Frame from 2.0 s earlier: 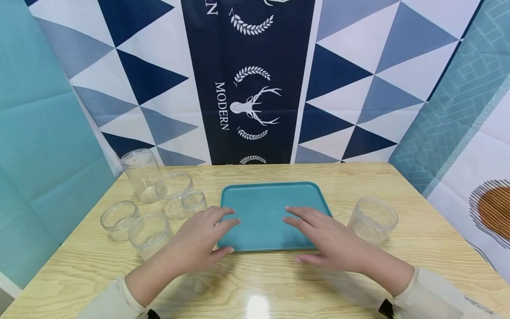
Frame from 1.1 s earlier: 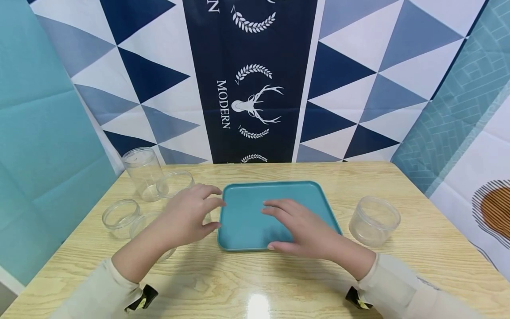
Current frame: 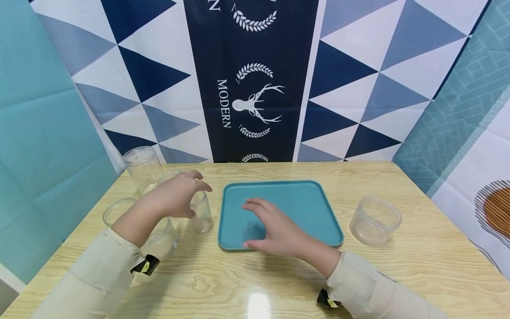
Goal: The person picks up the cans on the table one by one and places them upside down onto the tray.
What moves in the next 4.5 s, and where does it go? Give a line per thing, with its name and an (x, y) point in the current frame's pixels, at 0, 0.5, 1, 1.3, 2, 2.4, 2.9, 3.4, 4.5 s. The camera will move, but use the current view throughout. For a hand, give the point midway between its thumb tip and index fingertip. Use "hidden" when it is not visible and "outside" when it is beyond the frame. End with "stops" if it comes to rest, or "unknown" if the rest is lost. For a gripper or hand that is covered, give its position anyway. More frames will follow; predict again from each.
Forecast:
tall narrow clear jar: (200, 213) (200, 212) (202, 210) (205, 206) (222, 196) (236, 193) (250, 191) (255, 191) (288, 185)
left hand: (209, 204) (207, 204) (206, 201) (208, 197) (225, 191) (237, 189) (247, 188) (252, 190) (247, 193)
right hand: (250, 225) (245, 222) (250, 215) (254, 211) (265, 204) (275, 196) (282, 188) (283, 187) (317, 179)

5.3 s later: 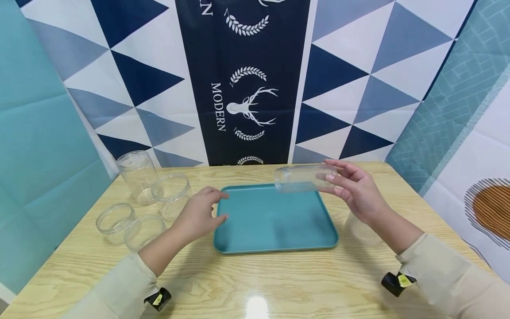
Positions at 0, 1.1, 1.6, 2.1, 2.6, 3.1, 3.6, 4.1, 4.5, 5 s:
left hand: (236, 207) (224, 221) stops
right hand: (335, 168) (327, 160) (322, 167) (319, 165) (316, 167) stops

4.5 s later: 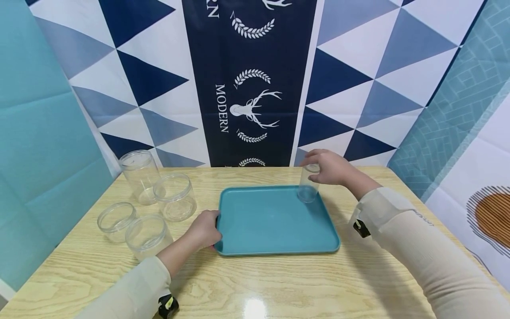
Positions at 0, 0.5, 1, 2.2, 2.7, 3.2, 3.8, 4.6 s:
left hand: (228, 225) (227, 222) (232, 216) (225, 227) (211, 228) (198, 231) (186, 235) (173, 236)
right hand: (314, 172) (315, 171) (317, 179) (289, 203) (271, 211) (258, 216) (240, 221) (216, 227)

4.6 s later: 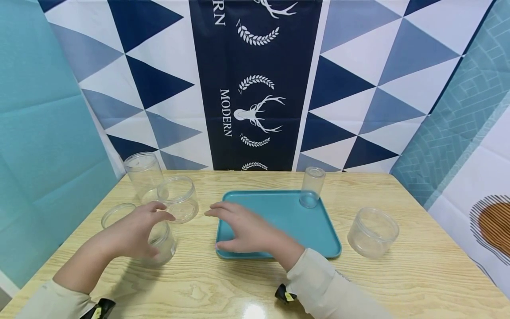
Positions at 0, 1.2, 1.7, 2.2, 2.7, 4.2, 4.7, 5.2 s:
wide clear jar with white sticker: (156, 242) (176, 234) (193, 226) (204, 221) (214, 216) (258, 203) (270, 198) (280, 193)
left hand: (175, 236) (185, 229) (201, 225) (212, 221) (222, 217) (227, 217) (226, 216) (219, 219)
right hand: (218, 229) (210, 226) (214, 216) (224, 207) (235, 203) (277, 193) (290, 188) (299, 182)

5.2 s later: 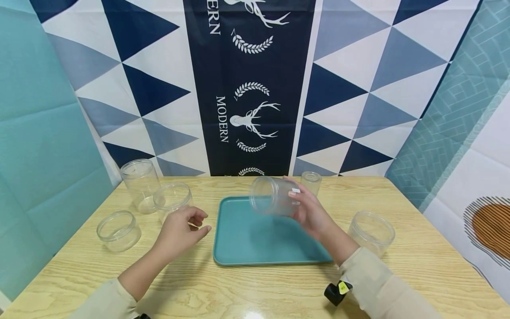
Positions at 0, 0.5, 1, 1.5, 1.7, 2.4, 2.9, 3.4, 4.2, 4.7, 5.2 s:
left hand: (216, 224) (219, 238) (223, 240) (226, 241) (226, 241) (226, 241) (226, 241) (226, 241) (227, 240) (229, 239) (228, 228)
right hand: (295, 186) (295, 183) (289, 185) (283, 193) (282, 194) (280, 197) (277, 196) (277, 196) (274, 198) (267, 211) (261, 219)

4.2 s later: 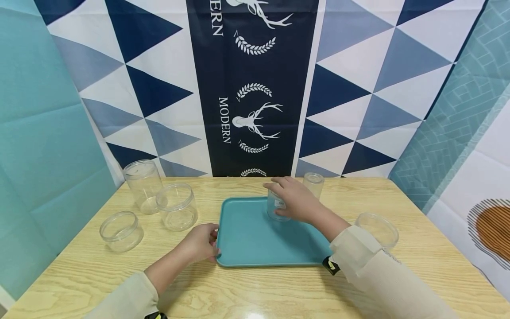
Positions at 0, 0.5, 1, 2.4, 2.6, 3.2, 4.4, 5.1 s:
left hand: (229, 241) (232, 239) (230, 229) (203, 210) (199, 208) (193, 202) (199, 196) (198, 196)
right hand: (276, 199) (269, 212) (263, 220) (230, 219) (226, 218) (216, 215) (208, 210) (217, 203)

